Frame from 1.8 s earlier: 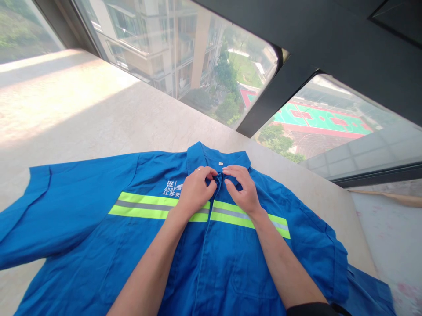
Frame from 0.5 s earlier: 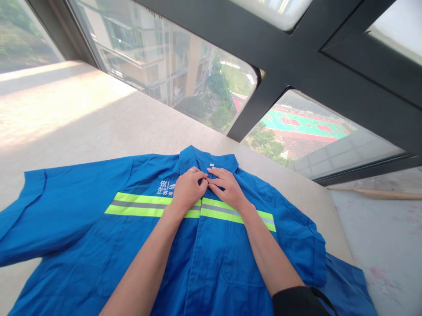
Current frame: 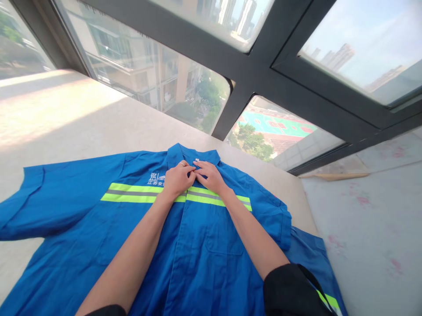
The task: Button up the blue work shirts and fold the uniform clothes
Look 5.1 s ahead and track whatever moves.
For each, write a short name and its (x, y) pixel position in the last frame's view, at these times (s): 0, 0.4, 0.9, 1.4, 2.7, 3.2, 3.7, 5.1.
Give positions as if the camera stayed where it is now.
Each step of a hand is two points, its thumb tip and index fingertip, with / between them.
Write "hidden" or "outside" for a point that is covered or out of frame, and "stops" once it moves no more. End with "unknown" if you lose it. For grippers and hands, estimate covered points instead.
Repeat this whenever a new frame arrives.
blue short-sleeved work shirt with reflective stripes: (178, 246) (176, 253) (166, 260) (165, 252) (168, 252) (165, 232) (165, 231) hidden
left hand: (193, 172)/(195, 169) (199, 181)/(194, 167) (189, 201)/(179, 183) (188, 185)/(182, 170) (196, 198)/(178, 184) (194, 198)/(178, 184) (194, 200)/(179, 185) (217, 226)/(224, 204)
right hand: (195, 174)/(191, 174) (197, 170)/(191, 167) (200, 187)/(198, 174) (216, 204)/(215, 188) (234, 185)/(231, 174) (244, 177)/(241, 178) (240, 166)/(238, 166) unknown

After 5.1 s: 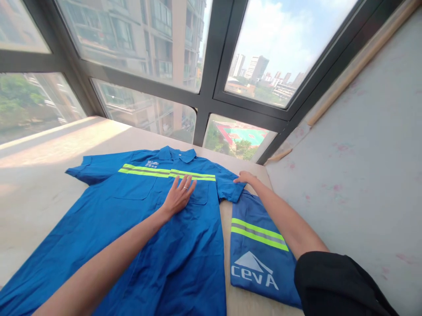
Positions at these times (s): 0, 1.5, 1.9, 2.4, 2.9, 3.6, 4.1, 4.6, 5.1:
blue short-sleeved work shirt with reflective stripes: hidden (151, 230) (151, 233) (154, 232) (151, 229) (154, 224) (156, 220) stops
left hand: (191, 194)/(196, 181) (185, 255)/(181, 260) (172, 255)/(168, 258) (154, 267)/(154, 271) (160, 263)/(153, 240) (186, 212)/(177, 199) (197, 216)/(193, 199) (196, 212)/(192, 197) (195, 211)/(191, 197)

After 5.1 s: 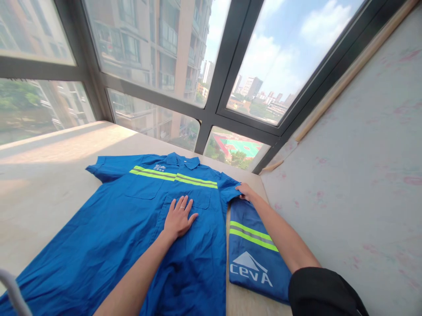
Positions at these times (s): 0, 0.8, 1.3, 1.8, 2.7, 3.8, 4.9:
blue short-sleeved work shirt with reflective stripes: (155, 221) (155, 224) (155, 222) (162, 207) (164, 208) (153, 227) (154, 245)
left hand: (196, 213)/(193, 200) (196, 213)/(193, 200) (200, 201)/(193, 200) (220, 172)/(214, 170) (223, 176)/(222, 171) (199, 194)/(195, 185) (174, 245)/(163, 224)
right hand: (233, 184)/(234, 185) (202, 207)/(199, 192) (220, 204)/(214, 200) (220, 206)/(213, 201) (217, 207)/(212, 196) (206, 212)/(208, 198) (187, 204)/(184, 195)

